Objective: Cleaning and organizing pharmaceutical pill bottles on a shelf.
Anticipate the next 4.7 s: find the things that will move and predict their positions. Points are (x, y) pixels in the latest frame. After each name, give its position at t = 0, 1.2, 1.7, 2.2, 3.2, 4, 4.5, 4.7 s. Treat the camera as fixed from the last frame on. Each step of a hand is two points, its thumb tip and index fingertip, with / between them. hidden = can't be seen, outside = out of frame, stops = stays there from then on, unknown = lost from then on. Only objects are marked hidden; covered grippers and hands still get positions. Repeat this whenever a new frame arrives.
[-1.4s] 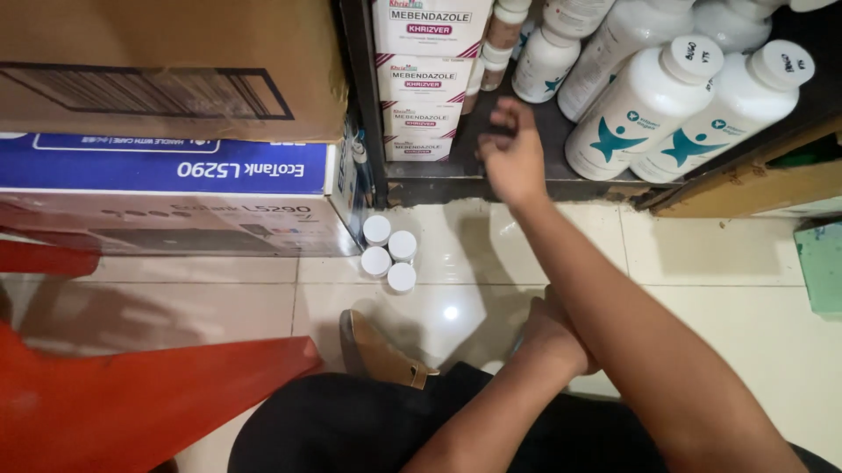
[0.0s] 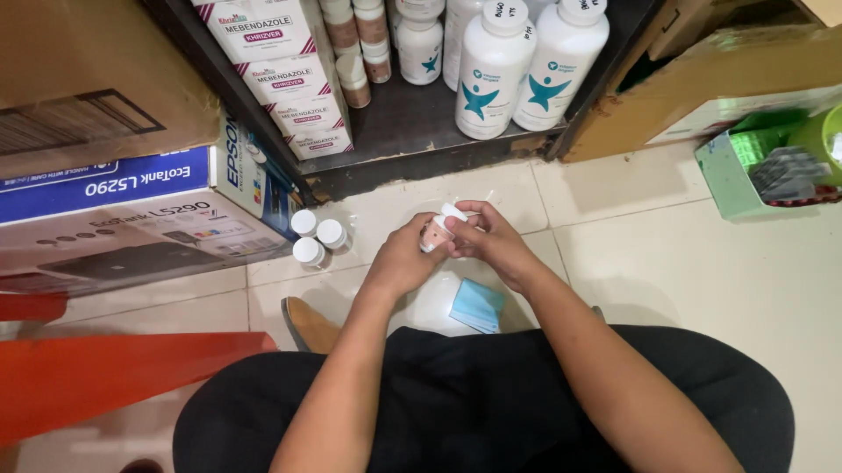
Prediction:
small pill bottle with pinkish-brown label: (441, 229) (428, 254) (426, 252) (423, 250) hidden (427, 249) hidden hidden
medium white vitamin A bottle with teal logo: (420, 49) (420, 49) (420, 49) (420, 49) (401, 61) outside outside outside
left hand: (452, 250)/(439, 221) (416, 270)/(418, 234) (428, 263)/(413, 236) (429, 258)/(413, 235) (413, 275)/(426, 239) stops

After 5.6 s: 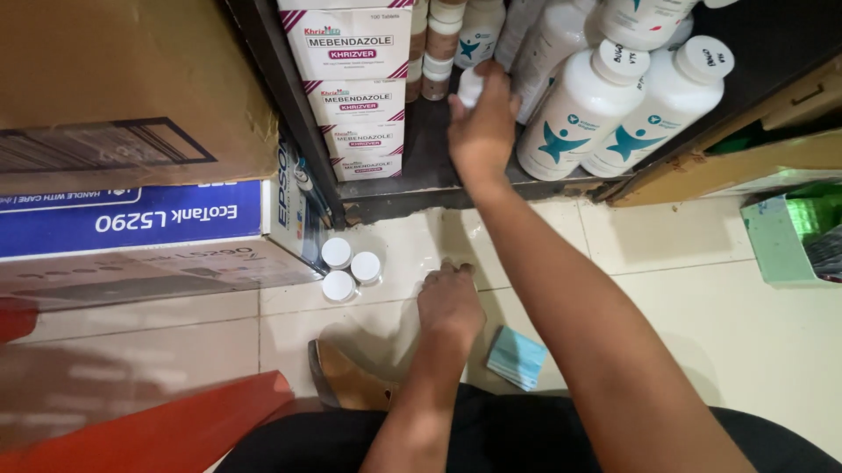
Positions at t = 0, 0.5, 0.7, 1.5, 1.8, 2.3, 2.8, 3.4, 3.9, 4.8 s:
small pill bottle with pinkish-brown label: hidden (467, 290) (466, 292) (482, 272) (472, 170) (476, 28) (477, 16) hidden hidden hidden
small pill bottle with pinkish-brown label: (367, 269) (367, 269) (367, 269) (367, 269) (367, 269) (377, 250) (364, 260) (463, 271) (506, 291) (520, 313)
small pill bottle with pinkish-brown label: (470, 92) (463, 70) (459, 66) (461, 79) (461, 79) (461, 79) (461, 79) (461, 79) hidden hidden
left hand: (460, 307)/(466, 277) (452, 310)/(464, 279) (449, 304)/(462, 277) (468, 288)/(472, 259) (470, 259)/(440, 181) (397, 290)/(406, 245) (380, 277)/(384, 256) (448, 262)/(427, 247) (489, 264)/(510, 269) (555, 306)/(537, 279)
right hand: (460, 105)/(477, 73) (467, 85)/(482, 66) (460, 80)/(477, 59) (495, 291)/(492, 248) (458, 192)/(478, 158) (467, 58)/(478, 17) (520, 384)/(522, 335) (519, 329)/(521, 321) (566, 281)/(567, 263) (556, 299)/(547, 289)

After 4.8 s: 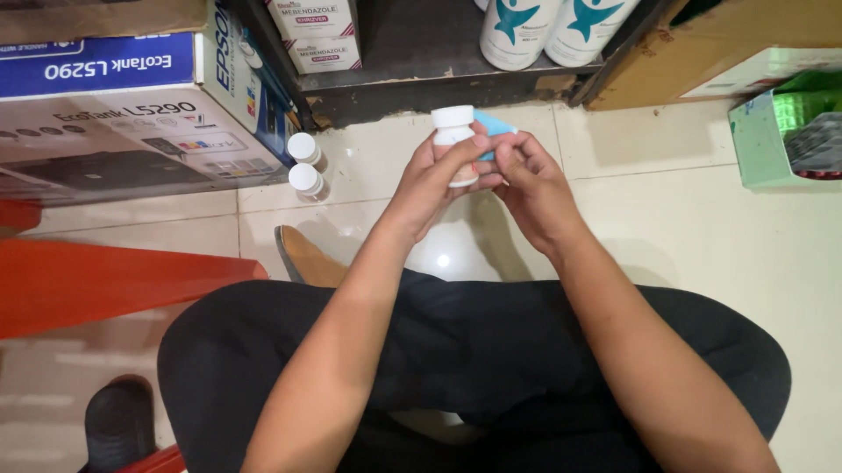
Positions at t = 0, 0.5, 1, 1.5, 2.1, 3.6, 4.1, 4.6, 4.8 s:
small pill bottle with pinkish-brown label: (457, 146) (382, 114) (460, 149) (458, 165) (461, 172) (473, 162) (492, 161) (431, 109) (455, 124)
left hand: (491, 140)/(485, 131) (382, 95)/(404, 96) (434, 122)/(464, 123) (426, 126)/(479, 132) (438, 129)/(462, 169) (508, 184)/(482, 136) (514, 189)/(496, 138) (435, 107)/(430, 94) (458, 126)/(437, 109)
right hand: (499, 145)/(496, 144) (540, 129)/(526, 113) (459, 172)/(463, 157) (476, 154)/(473, 147) (462, 164)/(461, 151) (502, 152)/(507, 147) (529, 130)/(532, 122) (486, 207)/(495, 178) (473, 180)/(491, 140)

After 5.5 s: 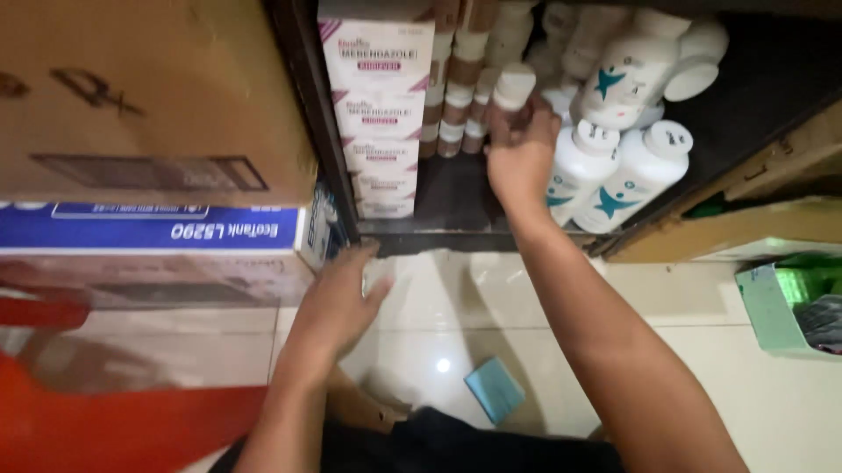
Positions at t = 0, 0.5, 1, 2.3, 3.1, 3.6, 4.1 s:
small pill bottle with pinkish-brown label: (510, 100) (501, 59) (494, 79) stops
small pill bottle with pinkish-brown label: hidden hidden hidden (520, 321) (516, 341) (520, 341) (519, 348)
left hand: (393, 284)/(379, 251) (388, 298)/(364, 286) (374, 315)/(356, 294) (501, 298)/(502, 279) (493, 283)/(550, 295) (502, 302)/(517, 324) (525, 308)/(547, 303)
right hand: (495, 118)/(522, 101) (493, 94)/(524, 61) (505, 391)/(521, 358) (538, 320)/(536, 308) (535, 335)/(528, 319) (519, 339)/(518, 329) (536, 338)/(524, 331)

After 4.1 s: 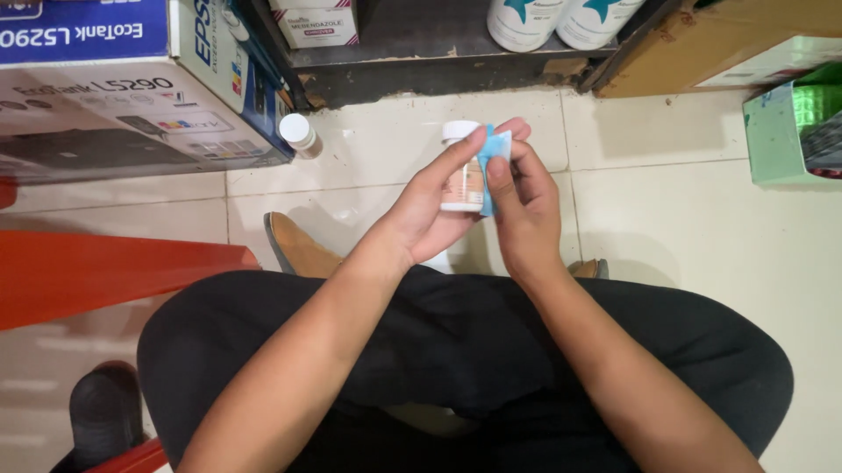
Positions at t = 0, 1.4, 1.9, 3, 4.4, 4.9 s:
small pill bottle with pinkish-brown label: (462, 167) (482, 177) (442, 121) outside hidden hidden
small pill bottle with pinkish-brown label: (300, 134) (300, 134) (300, 134) hidden (414, 192) (486, 187)
left hand: (476, 120)/(511, 122) (494, 210)/(472, 164) (485, 155)/(447, 104) (360, 127)/(319, 107) (415, 190)/(416, 153) (486, 164)/(496, 137)
right hand: (490, 160)/(478, 157) (498, 161)/(499, 156) (485, 192)/(493, 168) outside (446, 241)/(446, 221) (569, 153)/(532, 151)

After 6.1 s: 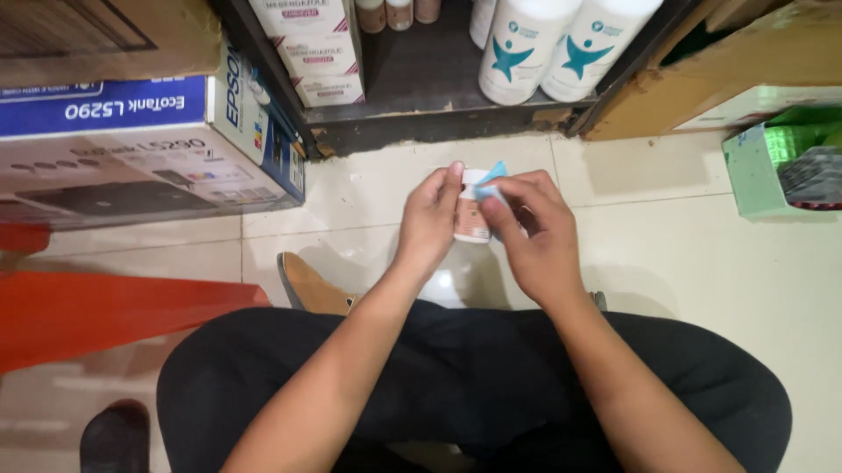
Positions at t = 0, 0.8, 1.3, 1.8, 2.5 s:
small pill bottle with pinkish-brown label: (472, 205) (453, 194) (479, 219) (444, 176) (443, 193)
left hand: (456, 170)/(470, 171) (465, 166)/(492, 162) (485, 241)/(484, 212) (437, 153)/(485, 167) (441, 164)/(484, 154)
right hand: (486, 199)/(483, 184) (490, 198)/(483, 189) (491, 202)/(492, 196) (520, 185)/(530, 177) (465, 224)/(458, 218)

